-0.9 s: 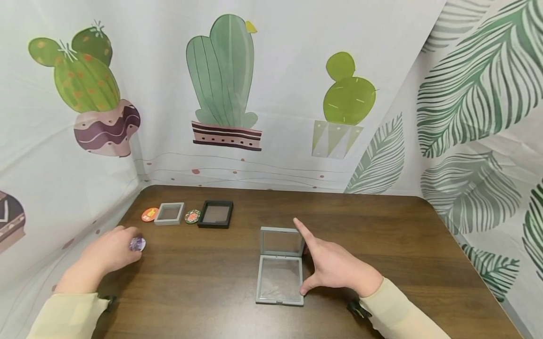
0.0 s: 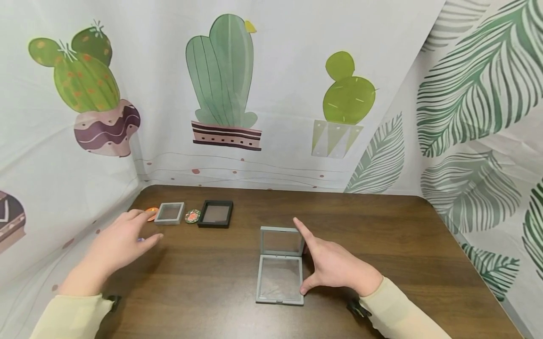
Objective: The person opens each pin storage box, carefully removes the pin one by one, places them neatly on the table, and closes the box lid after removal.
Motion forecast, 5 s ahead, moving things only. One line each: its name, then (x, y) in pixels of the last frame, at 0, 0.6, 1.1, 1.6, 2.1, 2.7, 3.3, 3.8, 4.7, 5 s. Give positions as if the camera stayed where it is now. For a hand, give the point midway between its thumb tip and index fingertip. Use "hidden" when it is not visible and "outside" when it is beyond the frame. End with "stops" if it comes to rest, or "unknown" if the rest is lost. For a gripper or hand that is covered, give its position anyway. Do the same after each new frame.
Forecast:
left hand: (155, 224) (178, 225) (202, 233) (220, 241) (233, 242) (249, 250) (257, 254) (258, 257) (259, 255) (260, 252)
right hand: (293, 255) (293, 255) (293, 255) (293, 256) (293, 255) (293, 255) (293, 255) (293, 255) (289, 241) (290, 238)

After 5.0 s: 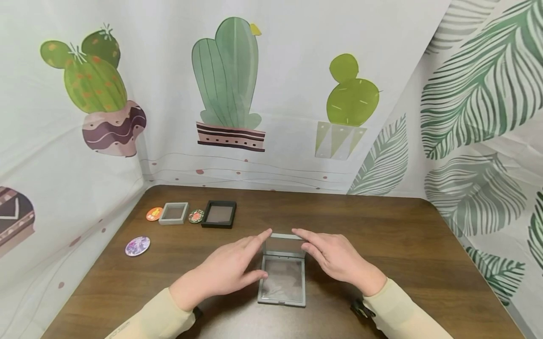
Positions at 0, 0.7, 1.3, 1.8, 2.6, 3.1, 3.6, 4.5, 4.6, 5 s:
left hand: (263, 252) (262, 255) (261, 265) (260, 272) (258, 285) (258, 287) (259, 286) (266, 271) stops
right hand: (293, 239) (293, 249) (292, 262) (290, 268) (290, 275) stops

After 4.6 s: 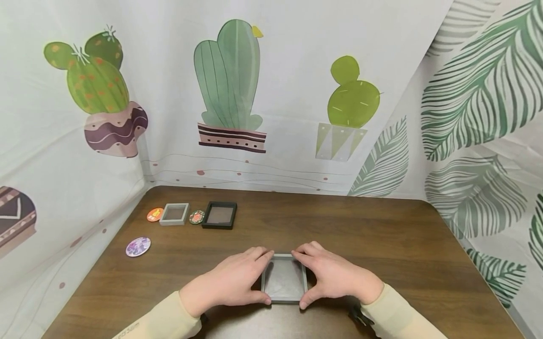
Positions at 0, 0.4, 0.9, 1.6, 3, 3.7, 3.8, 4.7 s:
large gray hinged pin box: (284, 279) (284, 279) (285, 279) (284, 279) (252, 271) (221, 264) (216, 264) (182, 252)
left hand: (267, 273) (270, 275) (275, 278) (275, 278) (242, 266) (212, 260) (207, 259) (174, 248)
right hand: (290, 276) (289, 276) (290, 275) (289, 274) (264, 255) (239, 258) (234, 260) (219, 266)

